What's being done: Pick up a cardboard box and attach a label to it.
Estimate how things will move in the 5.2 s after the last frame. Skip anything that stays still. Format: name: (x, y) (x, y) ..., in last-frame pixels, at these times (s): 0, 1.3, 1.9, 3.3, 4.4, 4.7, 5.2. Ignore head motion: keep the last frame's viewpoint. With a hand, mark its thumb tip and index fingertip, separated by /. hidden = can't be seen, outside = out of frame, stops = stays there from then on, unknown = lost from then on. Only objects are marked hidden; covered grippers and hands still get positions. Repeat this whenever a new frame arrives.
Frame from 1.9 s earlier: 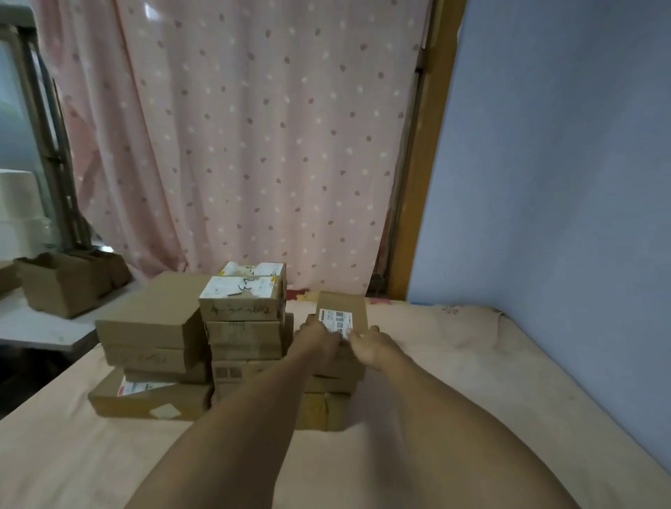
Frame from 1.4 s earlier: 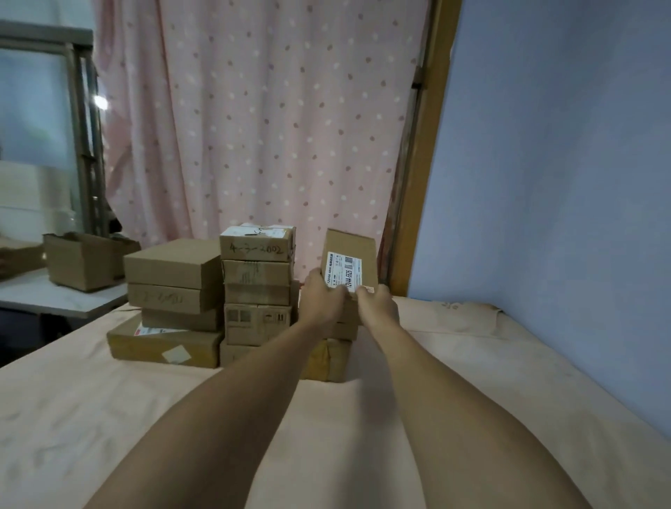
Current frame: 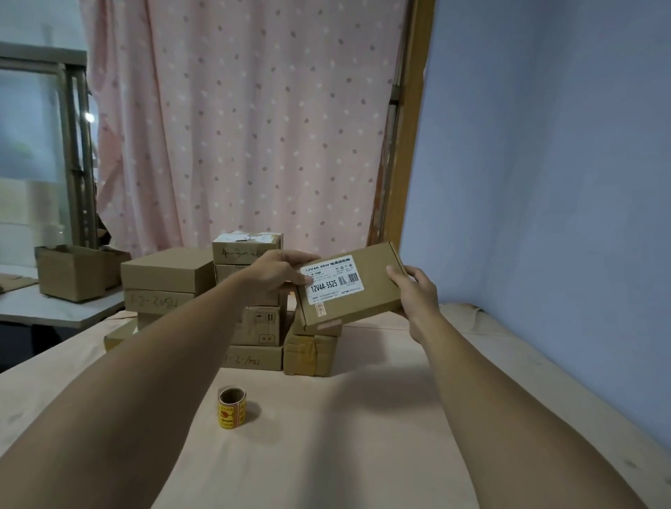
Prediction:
flat cardboard box with white barcode label: (351, 285) (343, 404) (335, 413) (332, 409) stops
roll of yellow and red stickers: (232, 408) (232, 408) (232, 408) (257, 378) (285, 362) (281, 361) (285, 366)
left hand: (309, 284)/(319, 264) (305, 399)/(294, 382) (297, 409)/(291, 397) (256, 397)/(255, 386) (283, 383)/(278, 374) (278, 384)/(273, 374) (281, 386)/(277, 382)
right hand: (393, 265)/(398, 268) (391, 411)/(395, 417) (382, 415)/(384, 409) (312, 389)/(310, 380) (291, 373)/(300, 362) (308, 367)/(306, 365) (285, 374)/(295, 352)

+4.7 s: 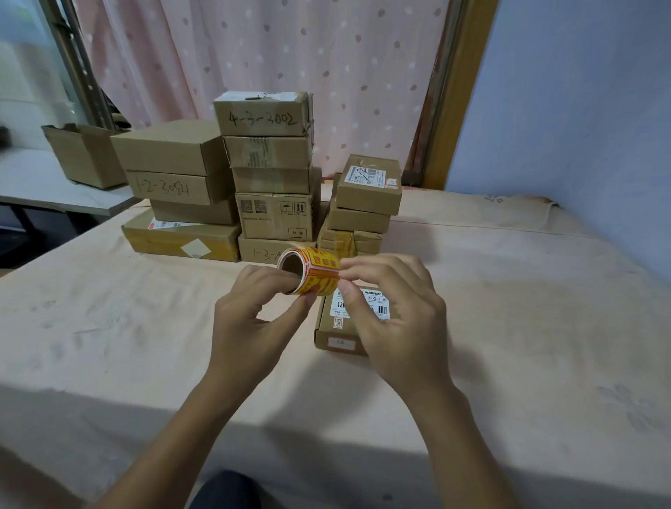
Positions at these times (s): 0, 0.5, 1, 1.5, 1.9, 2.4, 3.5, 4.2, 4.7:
flat cardboard box with white barcode label: (377, 317) (377, 317) (377, 317) (377, 317) (377, 317) (377, 317) (377, 317) (384, 320) (444, 312)
roll of yellow and red stickers: (310, 271) (317, 278) (308, 290) (283, 296) (274, 308) stops
yellow and red fragile sticker: hidden hidden (330, 291) (362, 284) (381, 294) (397, 307) (410, 321) (410, 321) (472, 319)
left hand: (308, 295)/(302, 282) (313, 299)/(308, 292) (304, 312)/(298, 302) (282, 313)/(275, 305) (270, 322)/(273, 307) (331, 318)/(331, 313) (400, 326)/(395, 327) (337, 309)/(325, 301) (378, 297)/(373, 284)
right hand: (349, 279)/(347, 274) (318, 287)/(330, 258) (345, 286)/(349, 284) (384, 286)/(383, 287) (400, 303)/(400, 302) (412, 308)/(414, 301) (412, 315)/(414, 306) (429, 319)/(435, 314) (498, 325)/(506, 320)

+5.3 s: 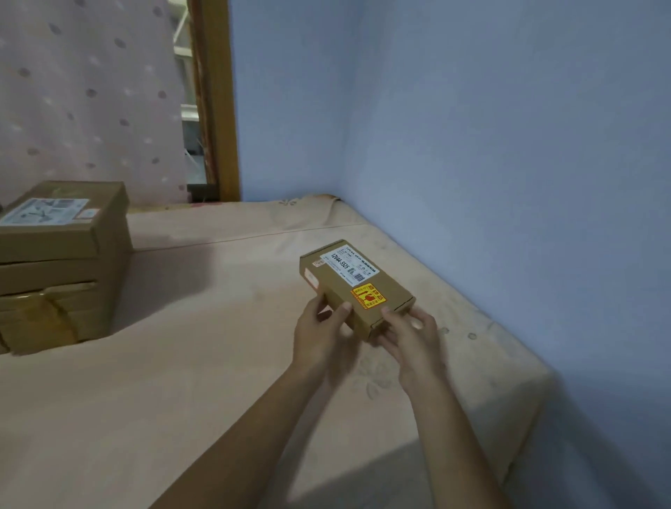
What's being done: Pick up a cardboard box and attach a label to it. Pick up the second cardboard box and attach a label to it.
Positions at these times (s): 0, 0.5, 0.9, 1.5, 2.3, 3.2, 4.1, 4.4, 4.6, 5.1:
flat cardboard box with white barcode label: (354, 287) (393, 260) (392, 253) stops
flat cardboard box marked 2-2: (61, 218) (61, 218) (61, 218) (61, 218) (61, 218) (44, 211) (36, 185) (7, 149) (4, 157) (12, 264)
yellow and red fragile sticker: (368, 296) (398, 263) (398, 257) stops
left hand: (350, 305)/(341, 294) (389, 268)/(387, 269) (390, 261)/(387, 263) (397, 272)/(396, 271) (295, 266)/(290, 258) outside outside outside outside outside
right hand: (383, 308)/(400, 303) (402, 272)/(423, 272) (406, 260)/(419, 269) (404, 267)/(421, 266) (341, 250)/(349, 244) (13, 237)/(44, 221) (69, 199)/(85, 213) (75, 189)/(105, 187) (105, 198)/(121, 195) (149, 235)/(166, 232)

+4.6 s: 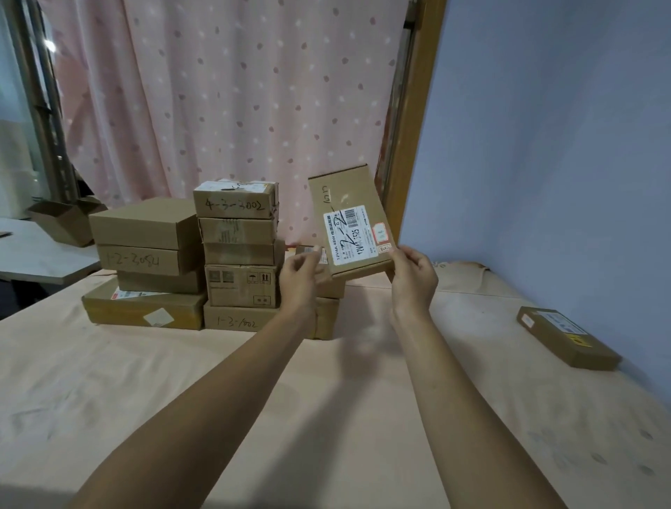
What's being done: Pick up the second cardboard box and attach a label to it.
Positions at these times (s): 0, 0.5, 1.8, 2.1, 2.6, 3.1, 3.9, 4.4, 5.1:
flat cardboard box marked 2-2: (351, 222) (349, 281) (353, 372) (351, 379) (341, 380) stops
roll of yellow and red stickers: (238, 377) (238, 377) (238, 377) (238, 377) (238, 377) (234, 379) (277, 355) (266, 350) (263, 345)
left hand: (318, 249)/(317, 256) (295, 264)/(293, 263) (306, 358)/(302, 359) (298, 376)/(304, 370) (296, 378)/(291, 366) (221, 383)/(238, 360) (270, 369)/(276, 351) (266, 362)/(264, 351) (263, 356)/(261, 345)
right hand: (390, 251)/(397, 250) (408, 277)/(412, 277) (398, 365)/(394, 367) (403, 374)/(406, 383) (393, 372)/(395, 378) (357, 361)/(353, 362) (278, 361)/(282, 340) (265, 359)/(279, 342) (275, 351)/(281, 336)

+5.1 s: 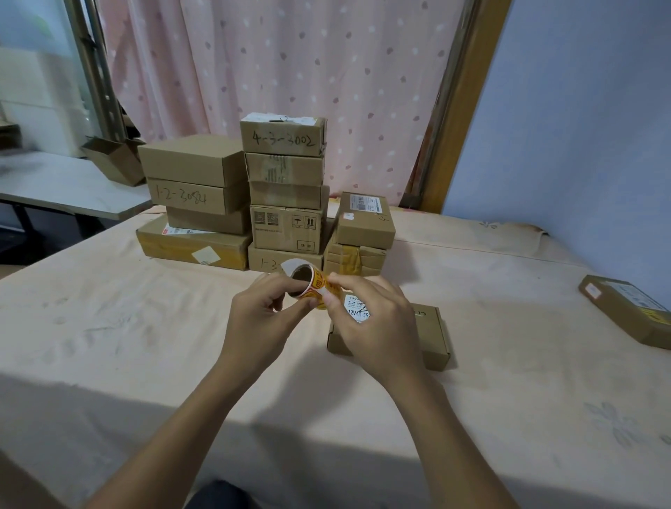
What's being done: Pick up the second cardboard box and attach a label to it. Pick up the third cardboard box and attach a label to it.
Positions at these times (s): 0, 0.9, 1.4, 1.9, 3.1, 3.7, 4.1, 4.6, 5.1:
flat cardboard box marked 2-2: (396, 332) (396, 332) (396, 332) (396, 332) (396, 328) (486, 319) (618, 308) outside (662, 295)
roll of yellow and red stickers: (315, 287) (271, 314) stops
yellow and red fragile sticker: hidden (354, 298) (378, 312) (406, 325) (420, 335) (514, 333) (639, 327) outside outside
left hand: (314, 298)/(312, 287) (267, 327)/(268, 316) (275, 322)/(276, 307) (389, 329)/(388, 321) (346, 321)/(337, 317) (424, 302)/(422, 289) (591, 320)/(572, 305) outside outside/(669, 330)
right hand: (328, 294)/(334, 279) (373, 298)/(372, 291) (393, 312)/(394, 307) (416, 321)/(419, 318) (443, 333)/(443, 335) (539, 344)/(533, 343) (658, 348)/(654, 349) outside outside

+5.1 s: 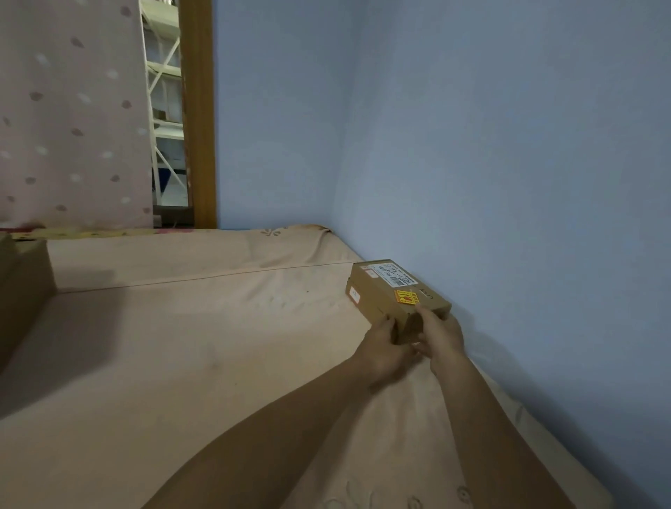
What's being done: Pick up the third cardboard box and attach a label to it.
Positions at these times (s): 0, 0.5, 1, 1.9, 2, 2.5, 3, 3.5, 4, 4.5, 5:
left hand: (417, 352)/(411, 327) (341, 343)/(329, 323) outside outside outside outside outside outside outside outside unknown
right hand: (418, 303)/(426, 307) (380, 321)/(381, 325) (130, 328)/(130, 340) outside outside outside outside outside/(14, 426) outside outside/(15, 495) outside

